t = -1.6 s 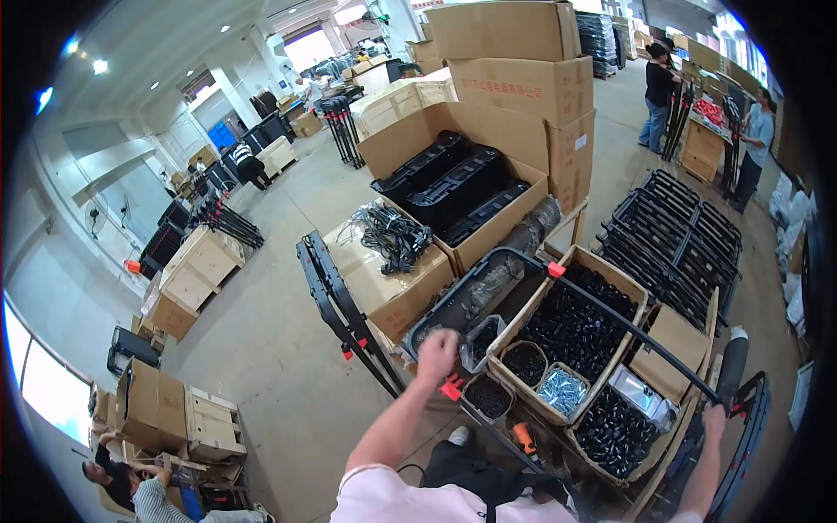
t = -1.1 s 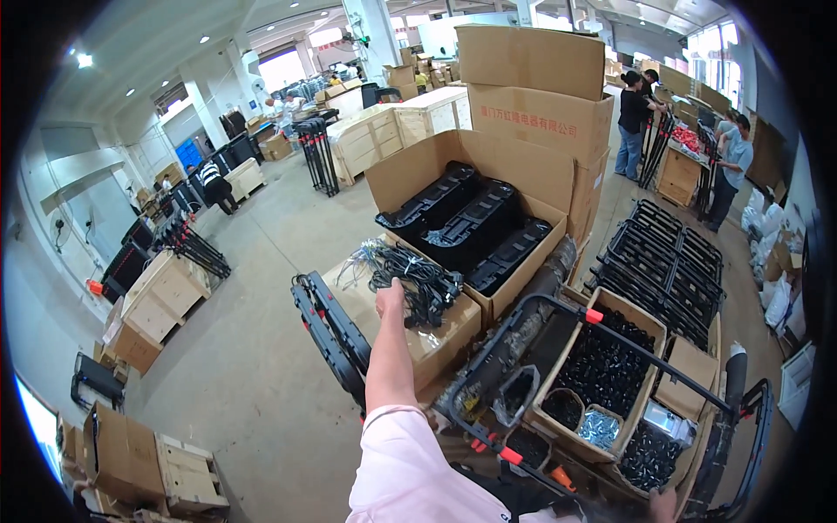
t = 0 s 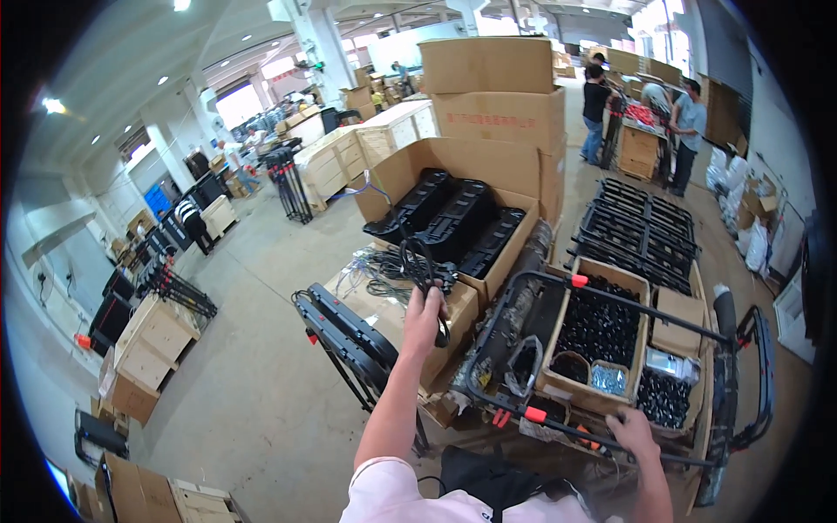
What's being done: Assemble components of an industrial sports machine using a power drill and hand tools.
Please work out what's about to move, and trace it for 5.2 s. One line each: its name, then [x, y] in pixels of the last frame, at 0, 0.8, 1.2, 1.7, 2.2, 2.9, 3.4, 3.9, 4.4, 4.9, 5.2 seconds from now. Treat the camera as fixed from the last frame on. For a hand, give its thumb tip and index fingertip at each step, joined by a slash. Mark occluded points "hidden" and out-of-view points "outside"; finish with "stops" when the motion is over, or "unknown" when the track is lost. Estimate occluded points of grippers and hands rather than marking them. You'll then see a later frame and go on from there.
black power cord with colored wire ends: [420, 268] [551, 416] [578, 423] [576, 427] [564, 433] [515, 461] [492, 460] [484, 445] [482, 445] stops
left hand: [434, 291]/[438, 287] [553, 423]/[553, 435] [581, 435]/[582, 448] [568, 451]/[572, 463] [505, 451]/[498, 439] [484, 420]/[502, 420] [477, 427]/[491, 428] [482, 414]/[490, 420] [484, 413]/[489, 422] stops
right hand: [610, 418]/[615, 418] [571, 380]/[557, 388] [612, 353]/[602, 359] [618, 333]/[610, 339] [592, 367]/[576, 385] [523, 477]/[518, 474] [499, 475]/[503, 475] [487, 461]/[491, 464] [482, 460]/[487, 465] [480, 456]/[484, 463] [472, 452]/[478, 460]

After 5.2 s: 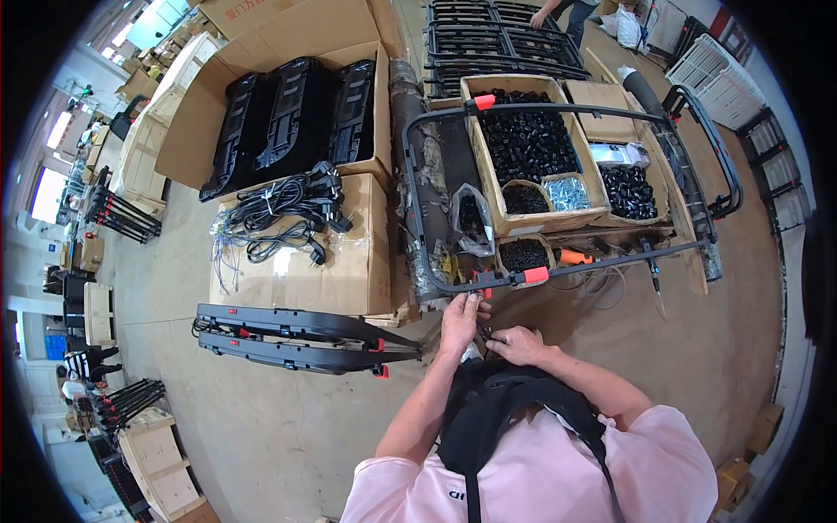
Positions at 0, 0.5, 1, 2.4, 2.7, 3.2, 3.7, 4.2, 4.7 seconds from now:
black power cord with colored wire ends: [484, 333] [478, 319] [468, 308] [457, 280] [453, 278] [454, 276] stops
left hand: [474, 295]/[483, 299] [469, 339]/[475, 336] [470, 345]/[475, 350] [461, 303]/[470, 309] [469, 312]/[471, 315] [473, 327]/[467, 319] [471, 301]/[479, 306] [468, 300]/[476, 306] [475, 296]/[481, 300]
right hand: [488, 345]/[496, 347] [473, 321]/[477, 333] [478, 267]/[495, 266] [446, 247]/[447, 257] [438, 246]/[444, 254] [434, 238]/[440, 246] [435, 240]/[441, 249] [468, 226]/[470, 227] [476, 240]/[477, 242]

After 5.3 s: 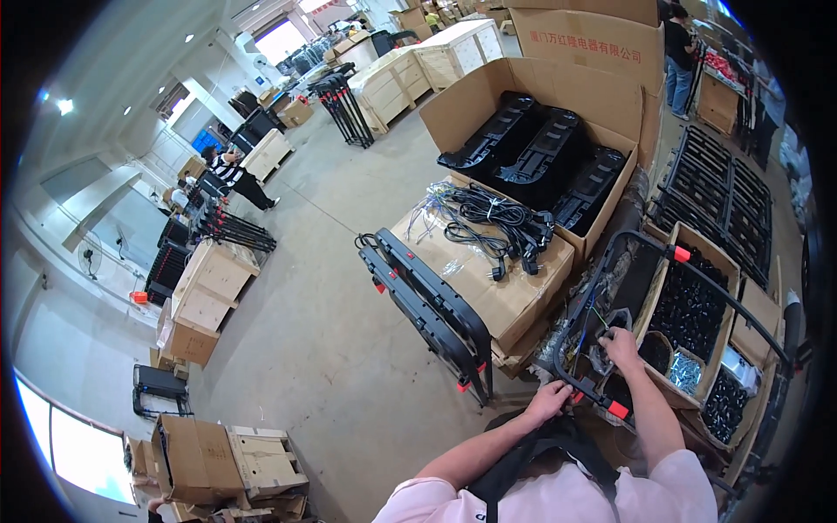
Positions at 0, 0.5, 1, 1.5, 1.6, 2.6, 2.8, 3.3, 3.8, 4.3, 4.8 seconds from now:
black power cord with colored wire ends: [575, 360] [585, 367] [586, 362] [580, 368] [578, 369] [571, 371] [568, 363] [569, 370] [566, 376] [569, 378] [562, 387]
small black plastic cord clip: [605, 335] [634, 382] [590, 429] [573, 396] [571, 395] [557, 388] [554, 384] [558, 388] stops
left hand: [572, 386]/[574, 394] [579, 389]/[580, 399] [575, 390]/[575, 399] [570, 387]/[567, 390] [570, 387]/[568, 390] [559, 399]/[559, 399] stops
right hand: [604, 345]/[609, 343] [626, 381]/[627, 378] [596, 426]/[592, 425] [575, 394]/[571, 392] [575, 394]/[571, 391] [565, 394]/[566, 391] [564, 392]/[563, 386] [567, 396]/[567, 389] [561, 399]/[556, 394] stops

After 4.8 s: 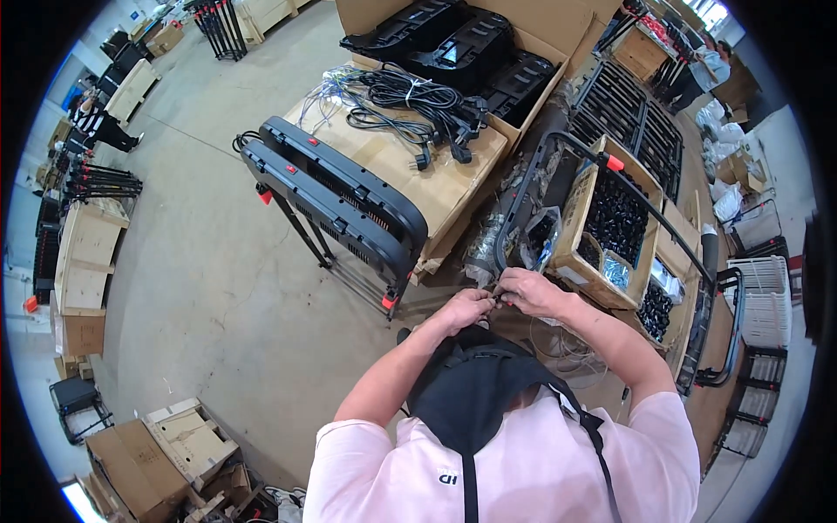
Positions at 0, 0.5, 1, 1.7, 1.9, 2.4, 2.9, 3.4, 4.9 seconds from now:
black power cord with colored wire ends: [500, 290] [498, 291] [494, 302] [471, 295] [477, 289] [460, 275] [462, 268] [499, 229] [512, 247]
red-handled pliers: [510, 298] [510, 298] [510, 298] [503, 328] [506, 337] [498, 320] [511, 325] [508, 321] [503, 317]
left hand: [495, 302]/[500, 307] [493, 301]/[497, 309] [485, 308]/[485, 312] [488, 300]/[491, 306] [497, 297]/[496, 308] [488, 293]/[488, 303] [489, 291]/[491, 297] [519, 259]/[505, 251] [528, 263]/[512, 259]
right hand: [508, 301]/[502, 294] [505, 299]/[503, 295] [498, 323]/[513, 314] [494, 332]/[495, 338] [496, 351]/[506, 340] [491, 343]/[505, 320] [498, 351]/[521, 314] [494, 341]/[520, 306] [490, 343]/[494, 330]

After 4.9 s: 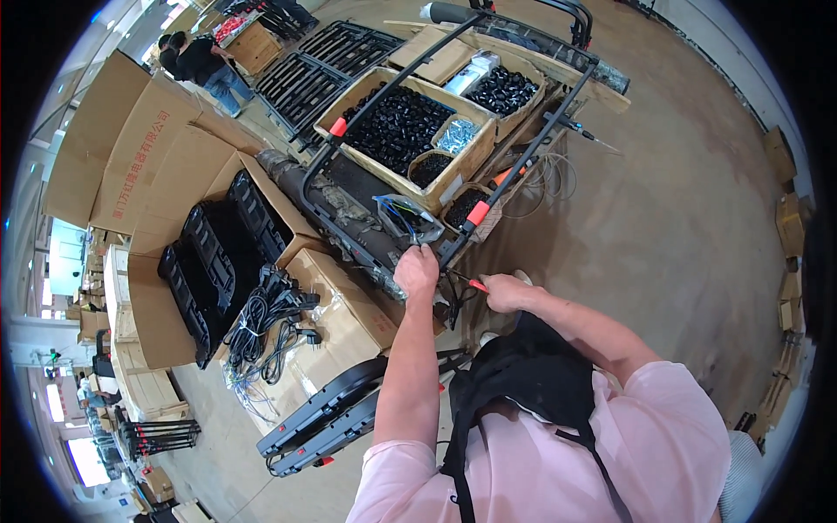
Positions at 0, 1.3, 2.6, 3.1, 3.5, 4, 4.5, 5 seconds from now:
black power cord with colored wire ends: [415, 243] [458, 297] stops
red-handled pliers: [473, 282] [458, 260] stops
black vented plastic cover: [220, 255] [217, 249] [367, 220] stops
orange power drill: [507, 175] [507, 175] [507, 175] [507, 175] [507, 175] [507, 175] [510, 179] [519, 153]
left hand: [424, 245]/[420, 257] [236, 278]/[222, 284] [420, 281]/[389, 287] unknown
right hand: [497, 299]/[486, 289] [508, 261]/[510, 262] [409, 237]/[410, 227] [411, 238]/[411, 228] [414, 223]/[412, 209] [537, 204]/[543, 211] [495, 190]/[497, 197] [512, 155]/[514, 160]

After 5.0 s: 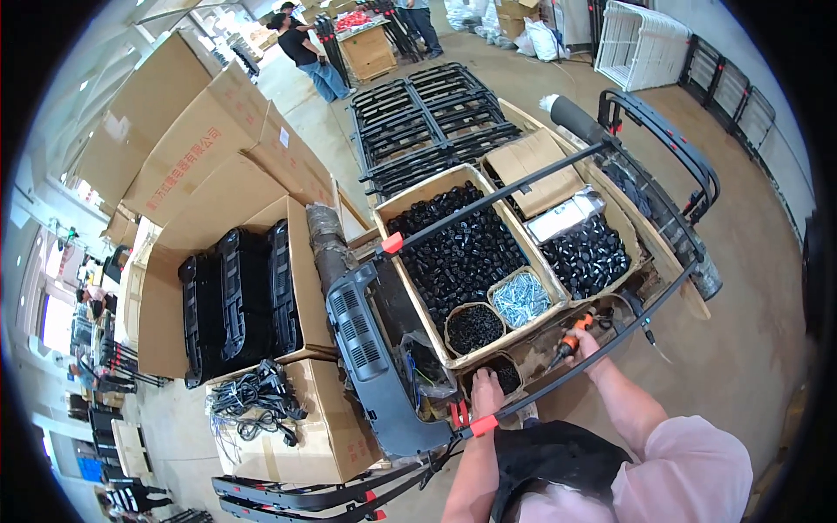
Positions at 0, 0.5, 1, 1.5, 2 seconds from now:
orange power drill: [575, 335] [593, 370] [615, 397] [573, 391] [532, 382]
handful of small black screws: hidden [496, 374] [492, 370] [504, 406] [496, 453]
left hand: [496, 373]/[489, 371] [484, 359]/[494, 359] [483, 360]/[491, 353] [504, 392]/[511, 381] [487, 440]/[498, 435]
right hand: [568, 329]/[567, 333] [589, 369]/[581, 367] [591, 412]/[592, 381] [554, 406]/[544, 374] [514, 403]/[499, 368]

